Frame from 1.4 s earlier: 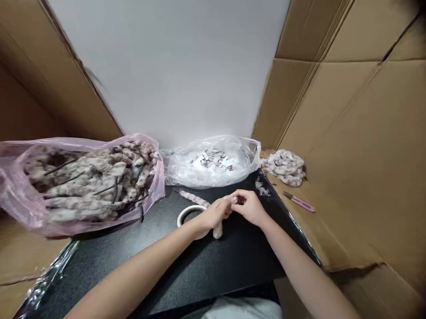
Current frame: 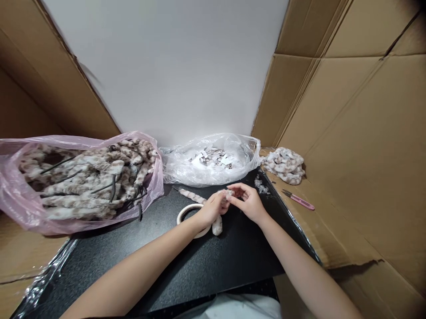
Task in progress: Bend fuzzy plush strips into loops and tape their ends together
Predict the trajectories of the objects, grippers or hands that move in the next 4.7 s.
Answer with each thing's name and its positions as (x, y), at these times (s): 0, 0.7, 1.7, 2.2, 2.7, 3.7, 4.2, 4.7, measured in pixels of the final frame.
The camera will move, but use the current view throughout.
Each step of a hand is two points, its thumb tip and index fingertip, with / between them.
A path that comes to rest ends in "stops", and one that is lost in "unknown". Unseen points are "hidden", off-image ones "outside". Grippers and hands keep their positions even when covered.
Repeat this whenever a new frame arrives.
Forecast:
right hand: (226, 199)/(225, 189) (225, 198)/(226, 196) (227, 198)/(227, 199) (222, 201)/(223, 199) (226, 199)/(225, 192) (223, 200)/(223, 201) (226, 201)/(225, 194) (226, 197)/(226, 199)

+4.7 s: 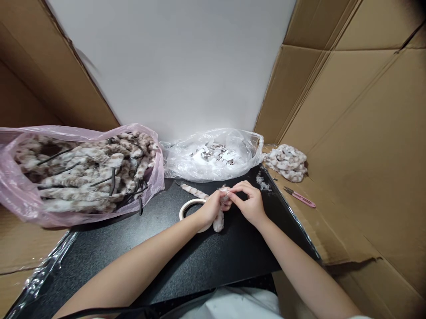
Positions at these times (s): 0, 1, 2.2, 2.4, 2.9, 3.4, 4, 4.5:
right hand: (228, 193)/(228, 195) (233, 195)/(235, 201) (224, 196)/(224, 196) (221, 198)/(221, 197) (222, 199)/(221, 189) (226, 194)/(227, 196) (230, 197)/(229, 199) (237, 189)/(240, 194)

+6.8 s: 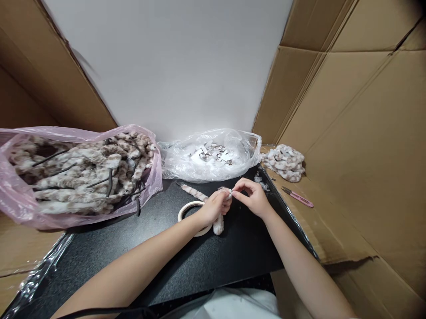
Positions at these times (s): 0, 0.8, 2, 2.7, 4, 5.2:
white and brown fuzzy plush strip: (218, 227) (218, 227) (233, 188) (238, 174) (232, 175) (232, 174)
left hand: (231, 194)/(225, 200) (230, 191)/(226, 198) (236, 188)/(223, 201) (188, 175)/(180, 183) (182, 163)/(181, 166) (194, 179)/(184, 186)
right hand: (232, 192)/(233, 193) (226, 198)/(230, 195) (273, 165)/(271, 168) (295, 168)/(295, 172) (289, 170)/(289, 168) (292, 169)/(291, 169)

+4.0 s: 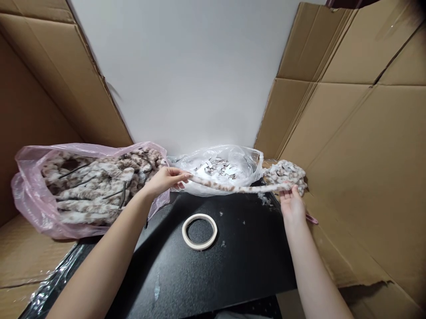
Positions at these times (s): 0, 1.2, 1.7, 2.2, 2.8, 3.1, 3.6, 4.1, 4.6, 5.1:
white and brown fuzzy plush strip: (236, 189) (237, 188) (230, 187) (216, 182) (198, 201) (193, 203) (188, 199) (208, 189) (225, 206) (239, 201)
left hand: (191, 177)/(189, 179) (201, 192)/(191, 199) (184, 191)/(169, 195) (170, 164)/(167, 169) (175, 154)/(175, 160) (150, 148)/(159, 163) (138, 148)/(133, 164) (156, 159)/(149, 170) (218, 183)/(221, 194) (220, 194)/(221, 194)
right hand: (292, 185)/(292, 184) (295, 184)/(294, 184) (292, 181)/(289, 184) (270, 180)/(270, 183) (238, 209)/(241, 201) (237, 209)/(241, 201) (241, 203)/(244, 198) (261, 191)/(264, 191) (236, 200)/(234, 195) (223, 200)/(217, 206)

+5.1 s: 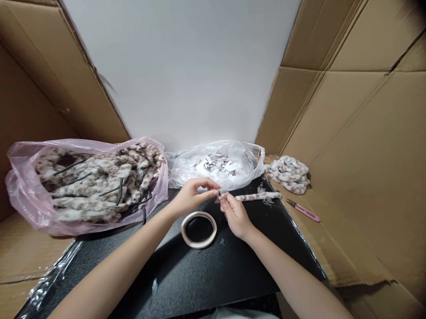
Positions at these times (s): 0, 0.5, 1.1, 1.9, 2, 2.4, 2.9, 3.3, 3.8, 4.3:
white and brown fuzzy plush strip: (238, 198) (238, 199) (231, 218) (232, 217) (232, 218) (232, 218) (232, 219) (227, 206) (223, 212) (231, 209)
left hand: (219, 192)/(220, 191) (217, 196)/(217, 198) (218, 199)/(219, 200) (221, 201)/(222, 202) (222, 202)/(224, 203) (225, 205)/(226, 202) (224, 201)/(224, 203) (213, 182)/(212, 184) (213, 186)/(212, 189) (217, 193)/(217, 195)
right hand: (222, 198)/(216, 204) (221, 201)/(216, 209) (221, 201)/(221, 202) (225, 197)/(226, 199) (226, 196)/(227, 199) (227, 195)/(227, 199) (228, 195)/(228, 198) (216, 207)/(217, 202) (219, 203)/(218, 200) (219, 201)/(215, 207)

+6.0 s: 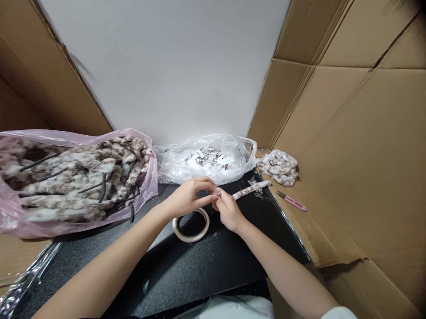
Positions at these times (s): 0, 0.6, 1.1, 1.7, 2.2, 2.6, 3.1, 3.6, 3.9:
white and brown fuzzy plush strip: (225, 201) (225, 202) (214, 185) (203, 157) (181, 171) (162, 186) (202, 198) (169, 198) (182, 200)
white tape roll: (191, 223) (191, 223) (191, 223) (191, 223) (191, 223) (191, 223) (191, 223) (193, 221) (197, 217)
left hand: (218, 196)/(218, 198) (215, 202)/(212, 205) (183, 160)/(181, 162) (156, 143)/(152, 146) (132, 136)/(135, 136) (114, 123)/(109, 130) (207, 206)/(206, 201) (188, 171)/(183, 179) (195, 210)/(192, 203)
right hand: (214, 194)/(211, 201) (210, 198)/(206, 197) (219, 190)/(216, 195) (259, 174)/(250, 167) (271, 169)/(265, 166) (222, 194)/(221, 191) (221, 186)/(219, 194) (202, 268)/(201, 224) (212, 251)/(209, 213)

